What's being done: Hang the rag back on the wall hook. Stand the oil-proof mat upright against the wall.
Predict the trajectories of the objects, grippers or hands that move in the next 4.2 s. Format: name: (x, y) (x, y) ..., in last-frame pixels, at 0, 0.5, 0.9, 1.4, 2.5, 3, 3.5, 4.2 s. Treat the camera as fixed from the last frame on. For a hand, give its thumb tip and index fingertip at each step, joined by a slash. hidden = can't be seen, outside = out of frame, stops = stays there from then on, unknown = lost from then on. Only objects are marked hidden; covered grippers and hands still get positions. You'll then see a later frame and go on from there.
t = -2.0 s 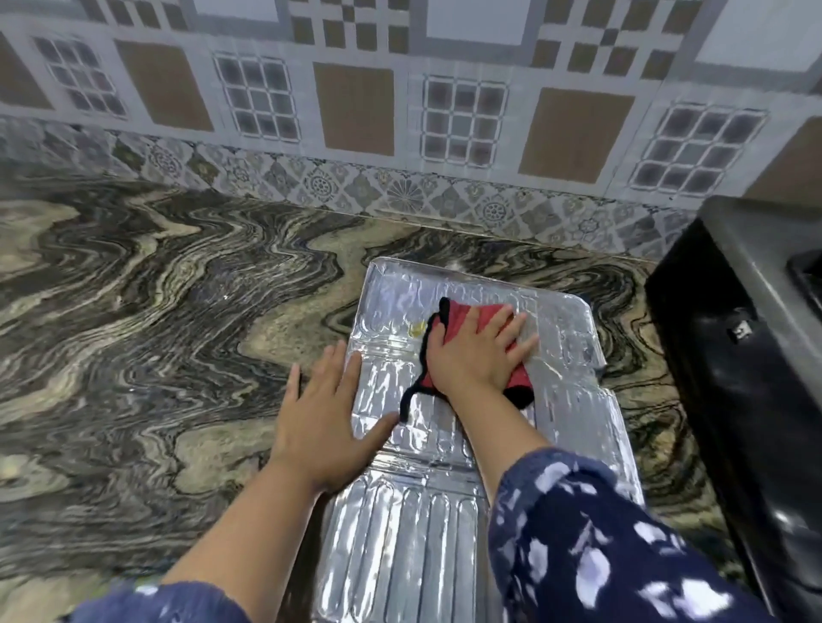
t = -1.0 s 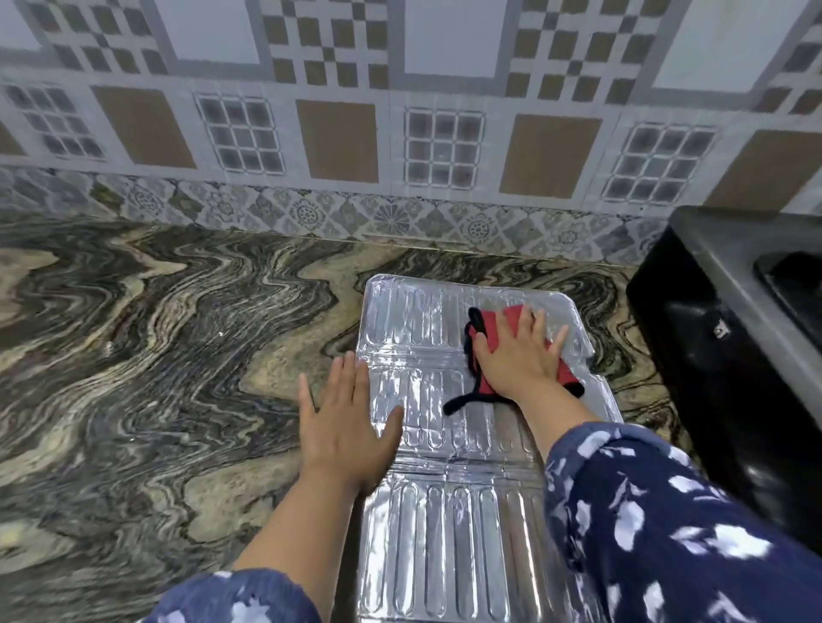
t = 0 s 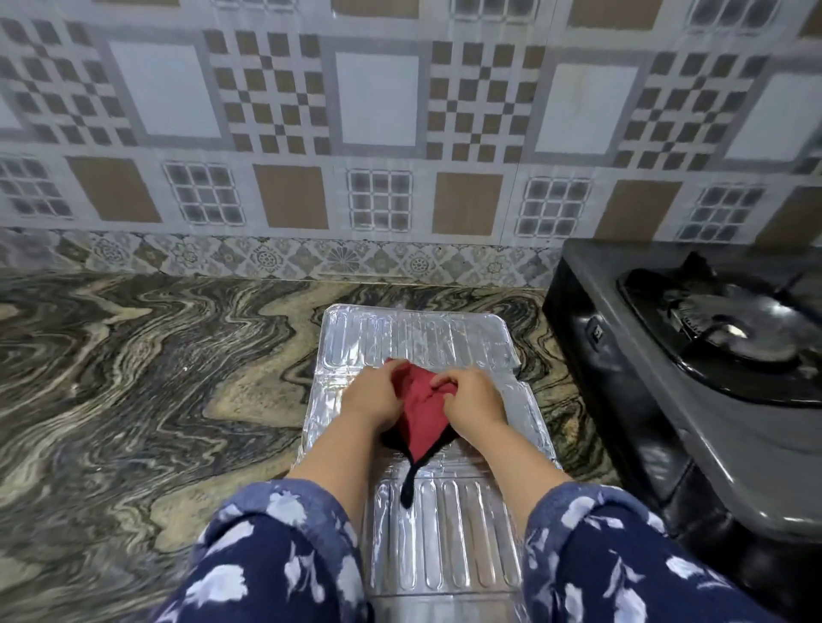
red rag with black trim: (420, 411) (481, 176) outside outside stops
folding aluminum foil oil-proof mat: (437, 473) (437, 473) (437, 473) (437, 473) (437, 473) (430, 584) (381, 551) (136, 416)
left hand: (400, 398)/(410, 363) (437, 173)/(486, 121) outside outside (326, 483)/(333, 455) outside/(260, 609) outside/(172, 550) outside
right hand: (451, 398)/(427, 393) (526, 132)/(494, 127) outside outside (394, 439)/(372, 422) (288, 580)/(266, 582) (242, 456)/(230, 460) (100, 227)/(56, 213)

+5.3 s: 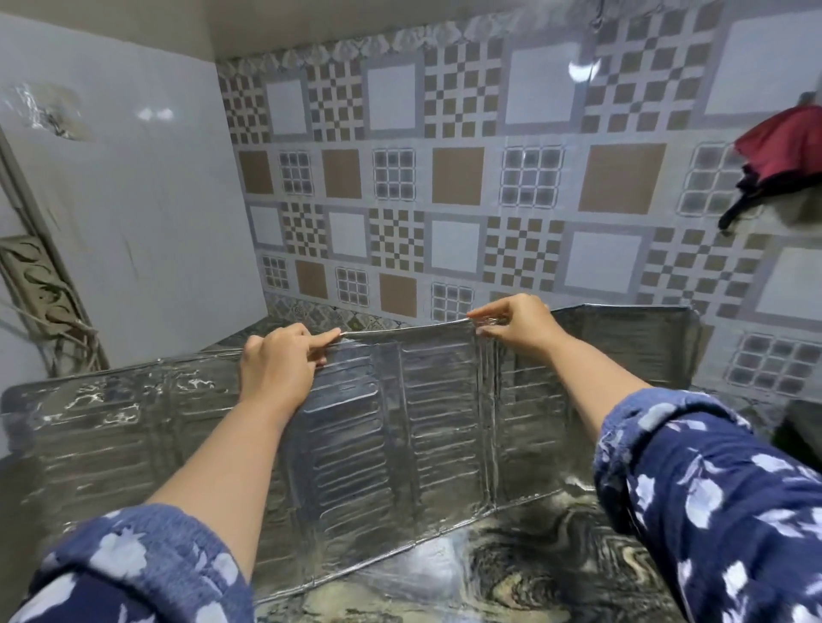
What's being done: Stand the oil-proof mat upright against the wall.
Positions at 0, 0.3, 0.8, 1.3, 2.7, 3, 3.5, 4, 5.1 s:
folding aluminum foil oil-proof mat: (379, 443) (381, 432) (421, 354) (560, 299) outside outside outside outside outside
left hand: (311, 348)/(337, 323) (311, 340)/(337, 320) (349, 280)/(368, 252) (483, 232)/(502, 199) (813, 300)/outside (814, 304)/outside (752, 284)/(769, 274) (729, 279)/(752, 271) outside
right hand: (476, 333)/(465, 316) (496, 325)/(476, 317) (521, 248)/(504, 243) (670, 191)/(653, 187) outside outside outside outside outside

